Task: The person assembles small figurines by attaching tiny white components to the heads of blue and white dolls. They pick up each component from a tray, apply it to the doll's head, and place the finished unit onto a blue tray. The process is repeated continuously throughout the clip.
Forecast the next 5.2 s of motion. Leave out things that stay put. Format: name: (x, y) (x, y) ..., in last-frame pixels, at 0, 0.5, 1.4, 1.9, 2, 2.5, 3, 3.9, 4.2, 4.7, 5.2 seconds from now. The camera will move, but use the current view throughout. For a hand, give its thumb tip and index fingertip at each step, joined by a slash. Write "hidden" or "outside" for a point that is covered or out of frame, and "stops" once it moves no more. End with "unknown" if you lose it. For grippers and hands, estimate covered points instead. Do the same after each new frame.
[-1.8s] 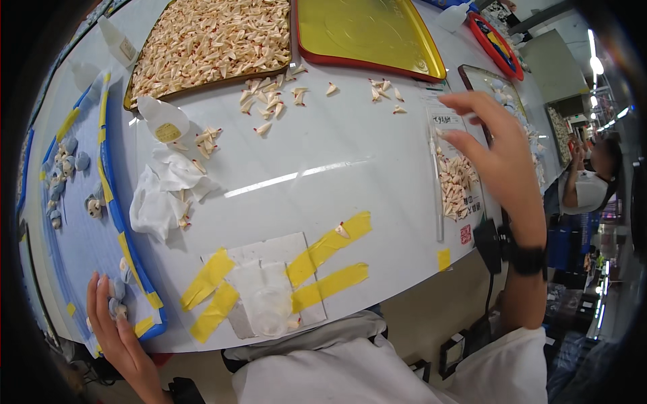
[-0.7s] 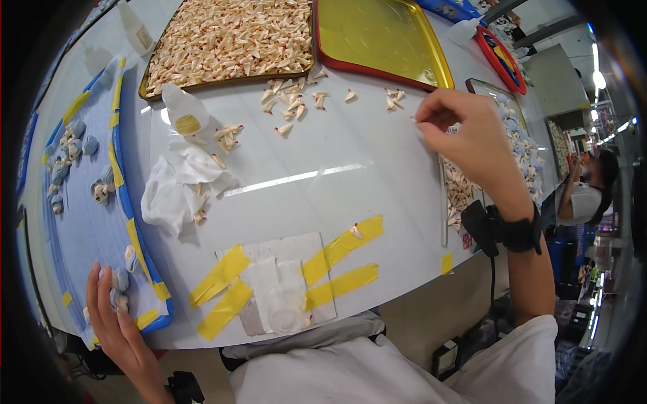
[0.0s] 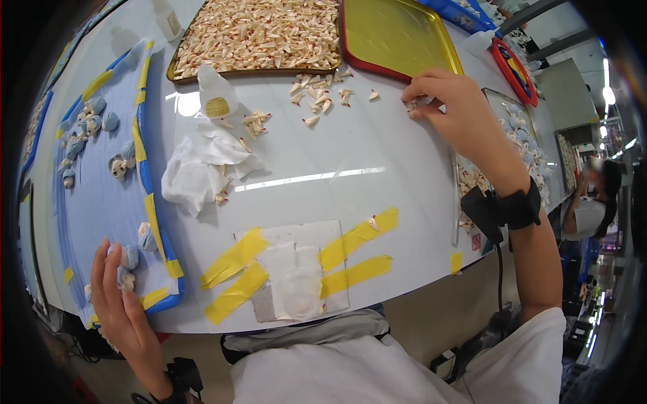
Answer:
small bunch of white components: (413, 104) (413, 122) (418, 123) hidden hidden hidden hidden hidden hidden hidden hidden
tiny red-tipped white component: (310, 121) (310, 121) (310, 121) (332, 139) (338, 139) (482, 139) hidden hidden hidden hidden hidden
loose pile of white components: (316, 92) (316, 92) (316, 92) (316, 92) (316, 92) (316, 92) (316, 92) (316, 92) (316, 92) (319, 96) (314, 109)
right hand: (422, 106)/(417, 99) (426, 119)/(422, 115) (427, 135)/(424, 118) (349, 129)/(345, 129) (352, 133)/(349, 133) (488, 148)/(482, 140) (486, 172)/(471, 145) (402, 161)/(388, 144) (395, 104)/(355, 75) (380, 108)/(335, 88) (346, 110)/(302, 100)

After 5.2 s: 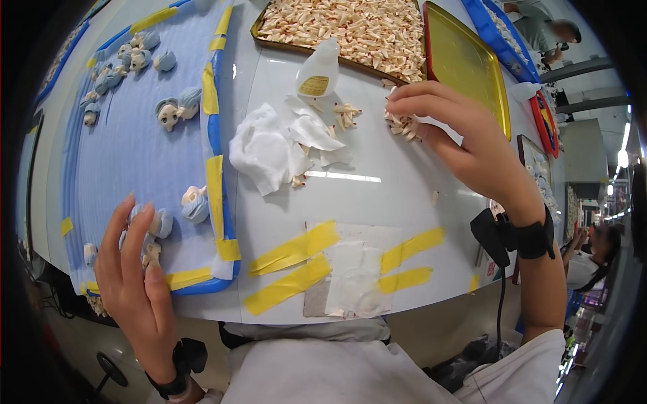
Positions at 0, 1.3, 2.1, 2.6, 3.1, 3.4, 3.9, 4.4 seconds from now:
loose pile of white components: (402, 119) hidden (385, 102) (385, 102) (403, 127) (402, 131) (388, 164) (388, 169)
small bunch of white components: (347, 114) (347, 114) (353, 128) (360, 158) (370, 165) (370, 165) (370, 165) hidden
right hand: (428, 130)/(394, 108) (333, 153)/(318, 137) (373, 175)/(361, 169) (419, 166)/(371, 150) (428, 127)/(399, 104) (429, 137)/(400, 117) (443, 182)/(412, 144) (430, 194)/(387, 148)

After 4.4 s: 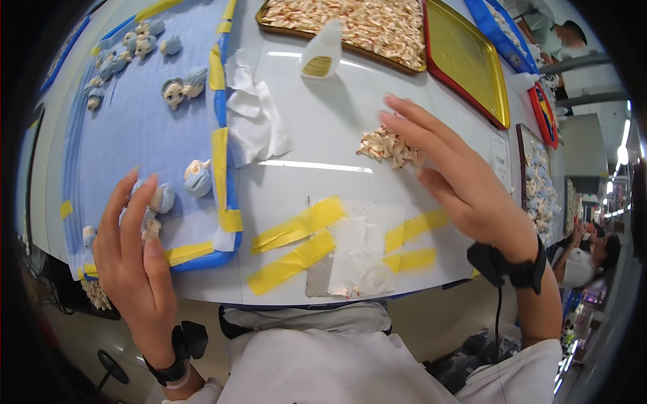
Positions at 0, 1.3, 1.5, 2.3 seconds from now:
metal tweezers: hidden hidden (490, 188) (464, 194)
loose pile of white components: (392, 147) (425, 176) stops
left hand: (146, 241)/(148, 184) (145, 241)/(148, 186) (144, 237)/(147, 185) (150, 223)/(148, 181)
right hand: (433, 175)/(391, 127) (491, 219)/(485, 189) (486, 243)/(490, 216) (509, 230)/(513, 212)

